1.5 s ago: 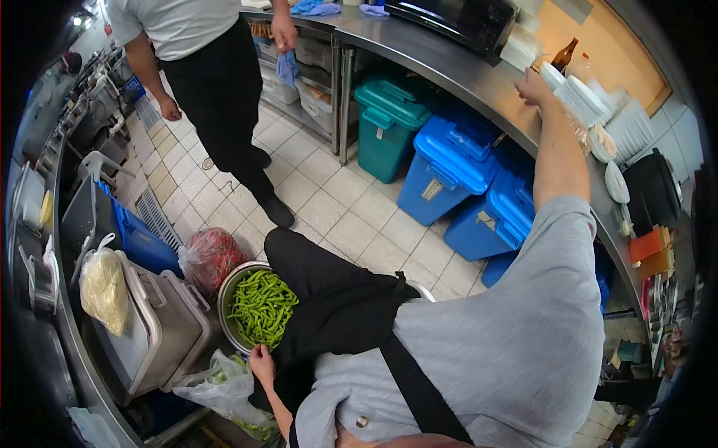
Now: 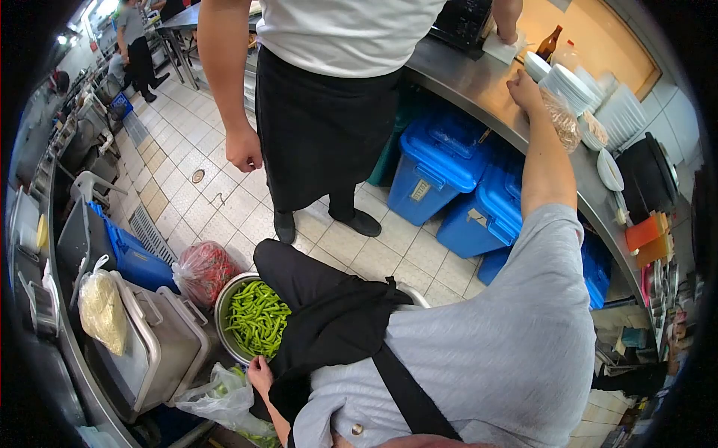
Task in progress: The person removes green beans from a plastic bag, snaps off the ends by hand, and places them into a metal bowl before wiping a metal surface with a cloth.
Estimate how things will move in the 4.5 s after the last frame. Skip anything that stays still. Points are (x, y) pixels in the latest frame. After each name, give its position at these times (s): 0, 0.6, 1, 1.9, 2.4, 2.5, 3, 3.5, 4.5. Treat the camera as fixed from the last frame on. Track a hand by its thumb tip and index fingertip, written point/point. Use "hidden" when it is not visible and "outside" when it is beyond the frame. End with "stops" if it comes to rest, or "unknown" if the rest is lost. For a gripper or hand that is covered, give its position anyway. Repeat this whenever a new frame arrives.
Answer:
white paper towel: (503, 47) (503, 47) (503, 47) (509, 50) (428, 114) (343, 180) (249, 423) (204, 441) (189, 445)
clear plastic bag of green beans: (230, 403) (230, 403) (230, 403) (230, 403) (230, 403) (230, 403) (230, 403) (224, 418) (213, 420)
left hand: (260, 357)/(260, 358) (260, 356)/(260, 357) (259, 356)/(260, 357) (261, 355)/(263, 357) (273, 371)/(264, 369) (276, 379)/(262, 377) (259, 427)/(243, 434) (203, 439)/(198, 440) (182, 442)/(173, 444)
right hand: (509, 81)/(519, 70) (508, 78)/(518, 82) (515, 70)/(533, 75) (521, 50)/(521, 58) (419, 125)/(420, 116) (343, 190)/(344, 189) (249, 414)/(230, 408) (241, 386)/(213, 372) (227, 381)/(202, 370)

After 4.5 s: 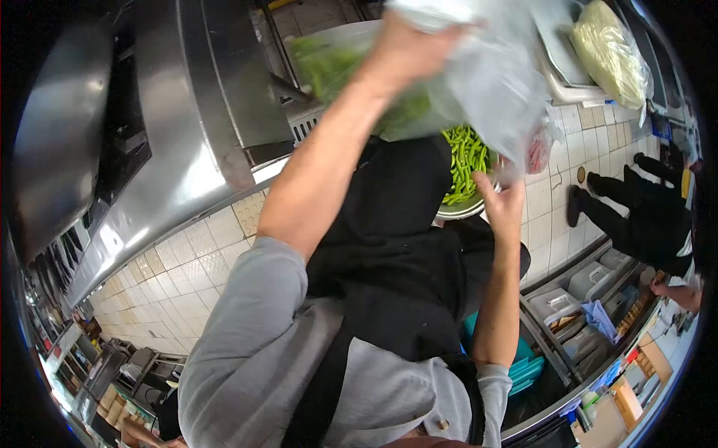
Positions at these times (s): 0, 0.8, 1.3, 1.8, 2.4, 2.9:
white paper towel: (432, 11) (470, 72) (387, 69) (395, 98) (360, 48) (365, 103)
clear plastic bag of green beans: (432, 81) (522, 214) (487, 231) (480, 227) stops
left hand: (468, 24)/outside (484, 91)/(452, 59) (402, 80)/(398, 56) (387, 120)/(401, 101) (375, 69)/(370, 53) (368, 119)/(373, 109)
right hand: (477, 176)/(507, 148) (526, 226)/(534, 218) (478, 231)/(490, 224) (468, 232)/(478, 223) (463, 238)/(471, 226) (464, 242)/(464, 230)

